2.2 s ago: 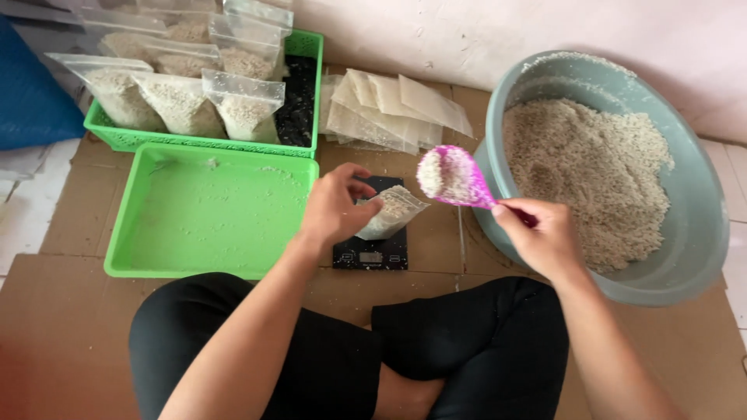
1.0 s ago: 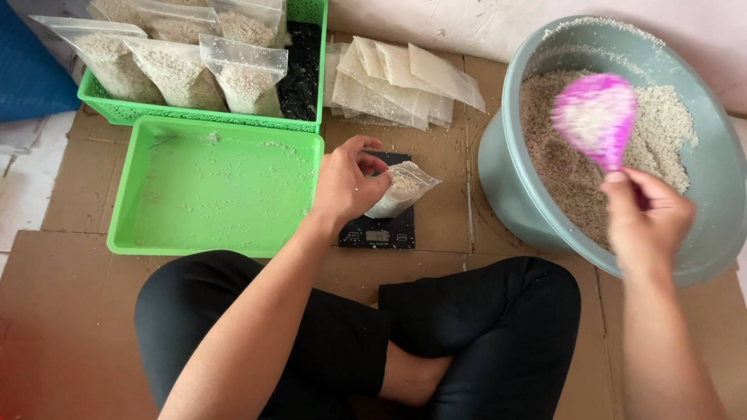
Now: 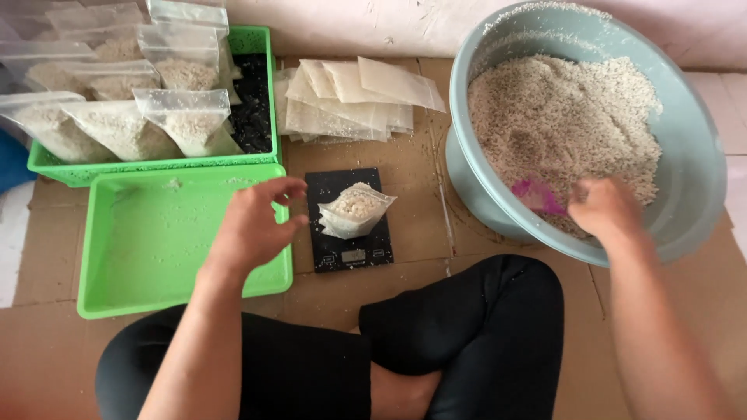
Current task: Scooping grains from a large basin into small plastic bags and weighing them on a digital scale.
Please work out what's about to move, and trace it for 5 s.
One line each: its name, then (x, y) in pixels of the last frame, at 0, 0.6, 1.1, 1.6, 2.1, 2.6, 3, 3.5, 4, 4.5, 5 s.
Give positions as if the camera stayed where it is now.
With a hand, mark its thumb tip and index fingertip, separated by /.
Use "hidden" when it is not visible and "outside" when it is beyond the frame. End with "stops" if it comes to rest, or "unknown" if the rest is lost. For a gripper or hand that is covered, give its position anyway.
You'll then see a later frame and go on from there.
pink plastic scoop: (549, 201) (535, 191) (535, 191) (535, 191) (535, 191) (535, 191) (535, 191) (547, 198) (548, 200) (554, 184) (582, 182)
left hand: (304, 220)/(305, 186) (322, 214)/(330, 186) (319, 206)/(330, 175) (312, 205)/(327, 180) (319, 222)/(329, 183) (296, 188)/(294, 172) (278, 172)/(281, 146) (288, 178)/(285, 156) (296, 187)/(289, 171) (303, 189)/(295, 172) (319, 195)/(327, 170)
right hand: (575, 197)/(571, 186) (382, 205)/(381, 194) (383, 194)/(382, 192) (381, 192)/(379, 190) (380, 219)/(382, 178) (419, 174)/(442, 140) (558, 147)/(595, 153) (554, 214)/(569, 216) (574, 215)/(571, 222) (573, 194)/(562, 187) (600, 194)/(596, 199)

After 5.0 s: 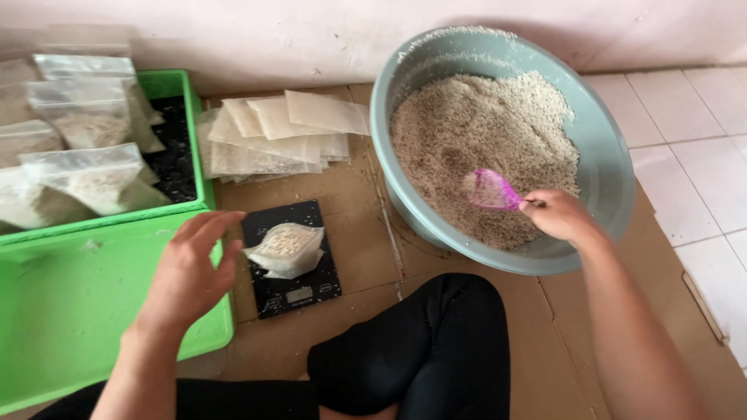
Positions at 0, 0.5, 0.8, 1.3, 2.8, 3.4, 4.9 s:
pink plastic scoop: (504, 194) (420, 204) (310, 226) (280, 239) (314, 216) (442, 155) (397, 202)
left hand: (237, 243)/(242, 216) (243, 290)/(266, 259) (241, 294)/(269, 252) (242, 298)/(268, 259) (244, 296)/(266, 257) (217, 270)/(243, 232) (239, 253)/(247, 224)
right hand: (522, 204)/(521, 207) (467, 219)/(460, 208) (366, 222)/(365, 212) (345, 219)/(341, 215) (377, 208)/(373, 200) (480, 184)/(475, 171) (311, 228)/(307, 230)

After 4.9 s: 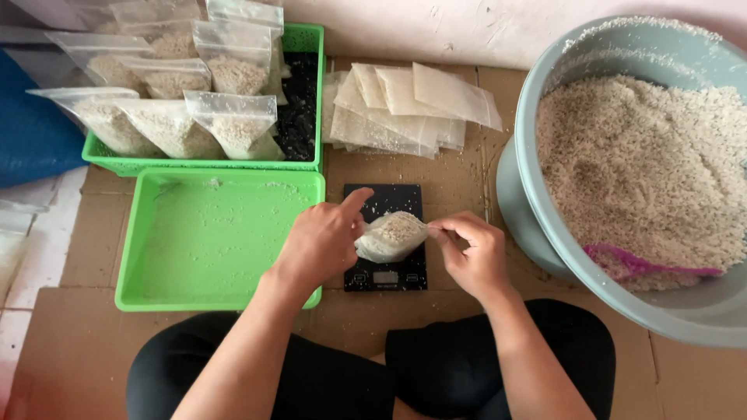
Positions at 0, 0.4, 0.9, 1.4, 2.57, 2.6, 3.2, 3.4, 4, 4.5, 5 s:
small clear zip bag of grains: (391, 237) (395, 239) (396, 239) (398, 238) (402, 242) stops
left hand: (353, 233)/(366, 205) (356, 242)/(372, 207) (333, 208)/(337, 189) (389, 273)/(390, 190) (396, 241)/(409, 190) (396, 240)/(409, 190) (404, 239)/(417, 195) (402, 237)/(415, 191) (403, 241)/(415, 190) stops
right hand: (431, 227)/(429, 228) (435, 238)/(434, 230) (646, 205)/(730, 213) (411, 255)/(430, 200) (414, 244)/(419, 208) (415, 244)/(420, 207) (419, 239)/(425, 205) (430, 235)/(433, 202) (431, 234)/(435, 206) (423, 238)/(430, 207) (421, 238)/(427, 216)

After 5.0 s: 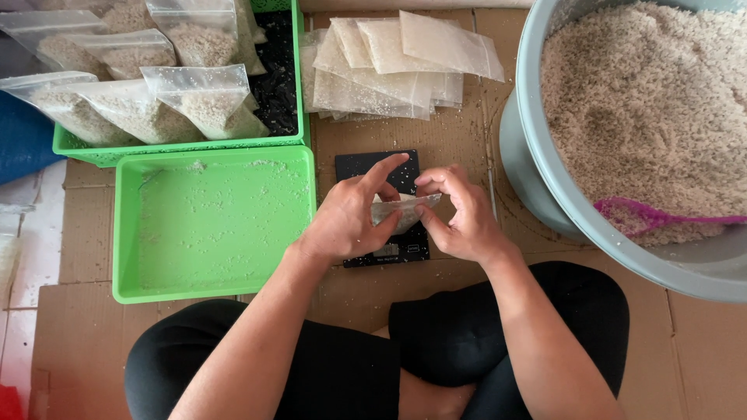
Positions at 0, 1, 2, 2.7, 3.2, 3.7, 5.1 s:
left hand: (395, 217)/(403, 157) (397, 218)/(407, 158) (382, 218)/(395, 163) (365, 223)/(380, 171) (357, 220)/(369, 169) (360, 217)/(370, 174) (354, 216)/(363, 167)

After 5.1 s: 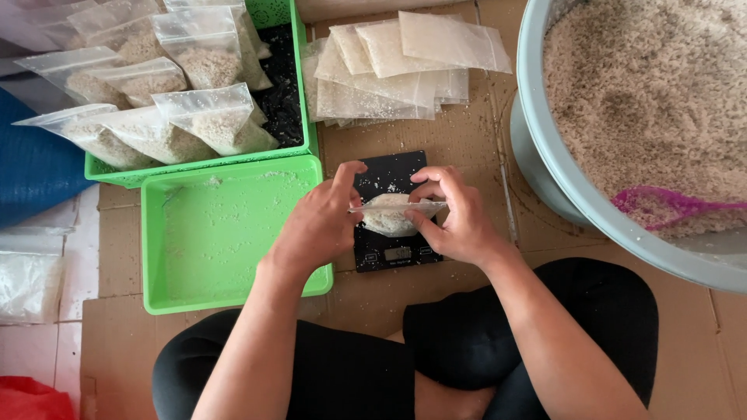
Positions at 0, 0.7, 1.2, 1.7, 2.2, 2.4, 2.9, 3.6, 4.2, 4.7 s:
small clear zip bag of grains: (391, 215) (394, 213) (393, 214) (395, 213) (396, 214) (397, 214) (399, 214) (401, 214) (403, 215) (409, 213)
left hand: (357, 220)/(363, 171) (362, 218)/(374, 181) (360, 222)/(366, 181) (361, 216)/(373, 177) (366, 219)/(376, 175) (372, 222)/(380, 176) (378, 223)/(385, 175) (384, 220)/(391, 176) (386, 219)/(394, 177) (396, 219)/(398, 184)

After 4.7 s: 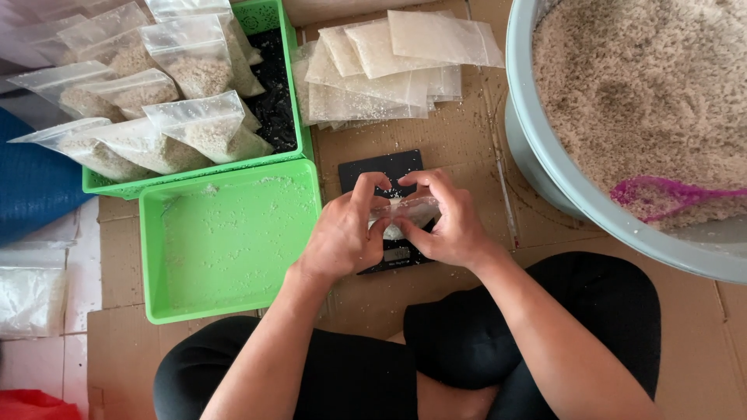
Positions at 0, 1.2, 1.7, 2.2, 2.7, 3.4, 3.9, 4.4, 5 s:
left hand: (388, 222)/(388, 187) (389, 221)/(395, 175) (371, 225)/(381, 182) (355, 226)/(363, 173) (349, 222)/(354, 177) (350, 222)/(357, 172) (358, 225)/(365, 173) (361, 215)/(368, 162) (389, 223)/(386, 196)
right hand: (397, 220)/(402, 184) (428, 213)/(423, 159) (431, 211)/(433, 169) (434, 209)/(435, 169) (433, 209)/(435, 169) (435, 208)/(436, 171) (432, 208)/(435, 171) (429, 207)/(432, 170) (455, 215)/(450, 171)

